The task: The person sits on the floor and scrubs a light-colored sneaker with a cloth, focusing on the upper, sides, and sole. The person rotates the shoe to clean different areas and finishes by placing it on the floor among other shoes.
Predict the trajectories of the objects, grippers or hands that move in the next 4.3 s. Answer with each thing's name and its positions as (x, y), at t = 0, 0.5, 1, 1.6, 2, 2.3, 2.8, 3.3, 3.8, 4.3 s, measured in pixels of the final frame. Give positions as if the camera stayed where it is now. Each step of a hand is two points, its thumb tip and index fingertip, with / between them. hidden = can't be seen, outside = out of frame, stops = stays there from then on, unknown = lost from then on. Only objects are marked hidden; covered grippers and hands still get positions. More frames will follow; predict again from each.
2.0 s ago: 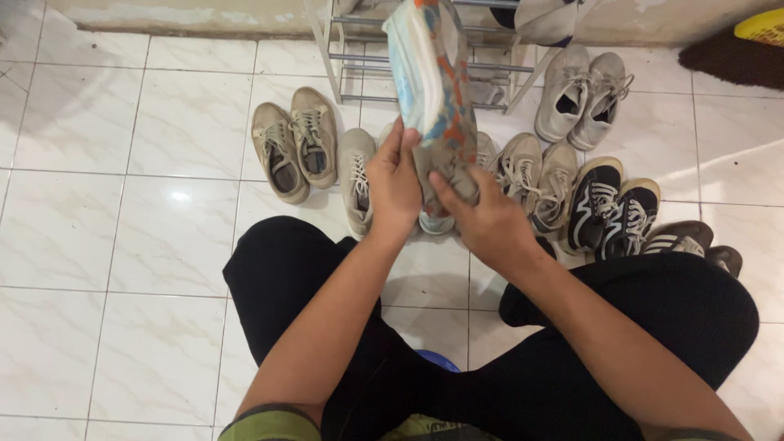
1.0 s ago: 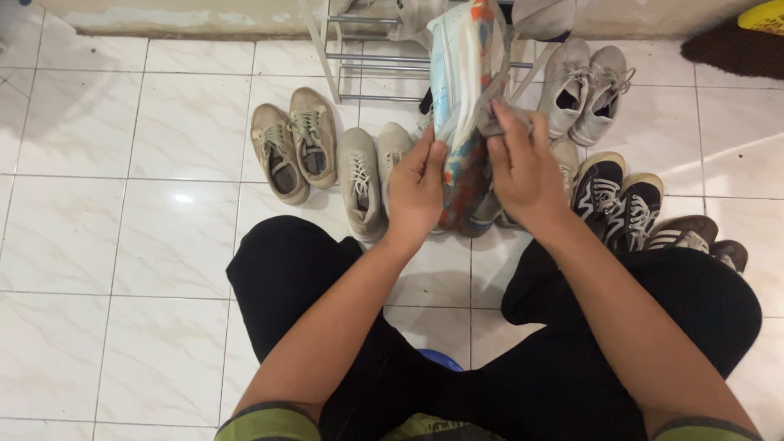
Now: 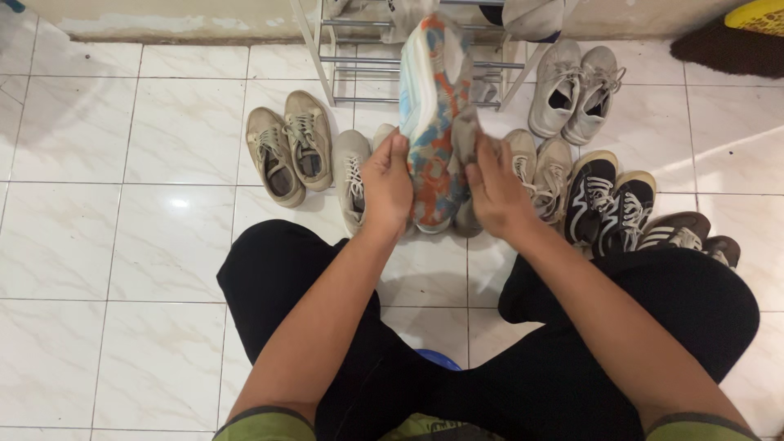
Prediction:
light blue sneaker with orange patterned sole: (435, 120) (386, 111) (441, 139) (415, 96) (449, 157) (434, 178) (426, 142) (379, 147) (425, 133) (466, 102)
gray cleaning cloth: (466, 141) (405, 228) (461, 133) (476, 216) (548, 131) (517, 151) (472, 177) (443, 206) (508, 170) (506, 145)
left hand: (401, 138)/(415, 125) (353, 128)/(373, 121) (412, 146)/(425, 141) (390, 150)/(383, 129) (413, 195)/(434, 168) (405, 199)/(430, 180) (429, 179)/(415, 184) (396, 188)/(369, 171) (422, 173)/(404, 165) (455, 142)/(437, 134)
right hand: (472, 165)/(480, 123) (433, 234)/(406, 208) (466, 160)/(463, 127) (464, 202)/(456, 183) (529, 155)/(539, 104) (493, 213)/(498, 176) (451, 215)/(462, 193) (437, 193)/(446, 166) (515, 177)/(537, 158) (491, 167)/(508, 147)

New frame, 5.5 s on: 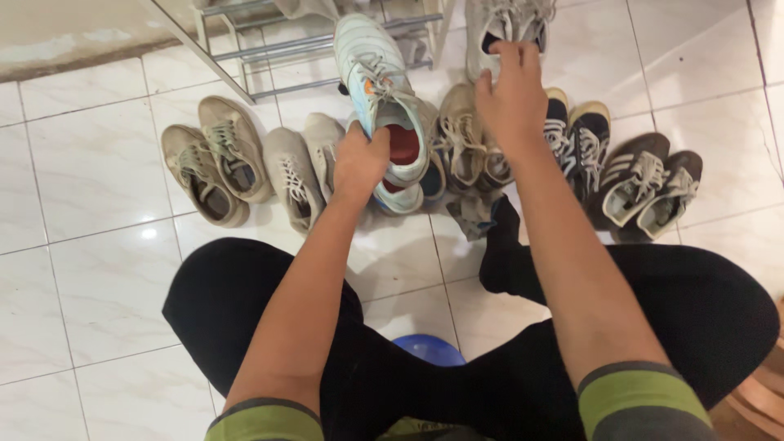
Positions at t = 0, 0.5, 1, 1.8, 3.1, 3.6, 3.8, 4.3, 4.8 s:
light blue sneaker with orange patterned sole: (382, 98) (425, 98) (424, 103) (395, 131) (404, 161) (399, 158) (395, 159) (400, 150) (423, 153)
white sock with navy trim: (481, 25) (481, 25) (477, 8) (495, 103) (421, 210) (434, 198) (431, 199) (426, 192) hidden
left hand: (382, 129)/(367, 132) (423, 139)/(408, 138) (422, 147)/(408, 141) (401, 163)/(395, 164) (402, 197)/(396, 159) (414, 202)/(416, 172) (411, 198)/(408, 169) (413, 201)/(408, 170) (420, 207)/(425, 176)
right hand: (485, 74)/(494, 49) (489, 52)/outside (501, 16)/(495, 2) (547, 94)/(543, 82) (422, 226)/(422, 191) (435, 217)/(447, 191) (429, 211)/(443, 182) (419, 223)/(422, 199) (437, 202)/(445, 200)

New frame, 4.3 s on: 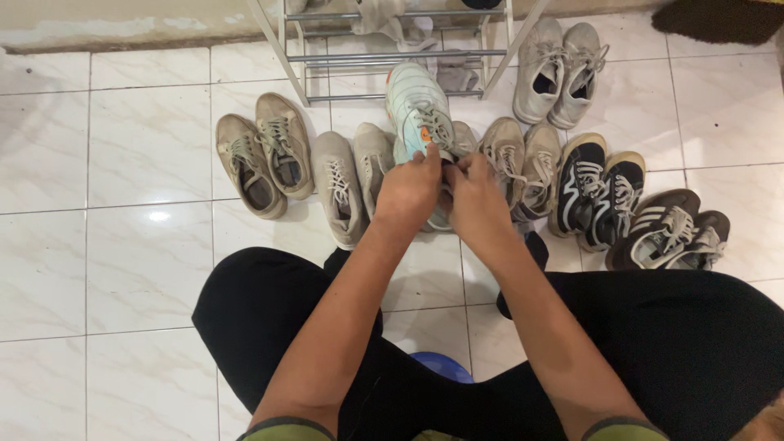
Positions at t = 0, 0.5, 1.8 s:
light blue sneaker with orange patterned sole: (421, 123) (447, 125) (405, 133)
white sock with navy trim: (450, 163) hidden (422, 168)
left hand: (432, 174)/(428, 144) (440, 180)/(447, 148) (405, 154)/(381, 135)
right hand: (439, 194)/(443, 171) (459, 173)/(467, 171) (414, 193)/(431, 154)

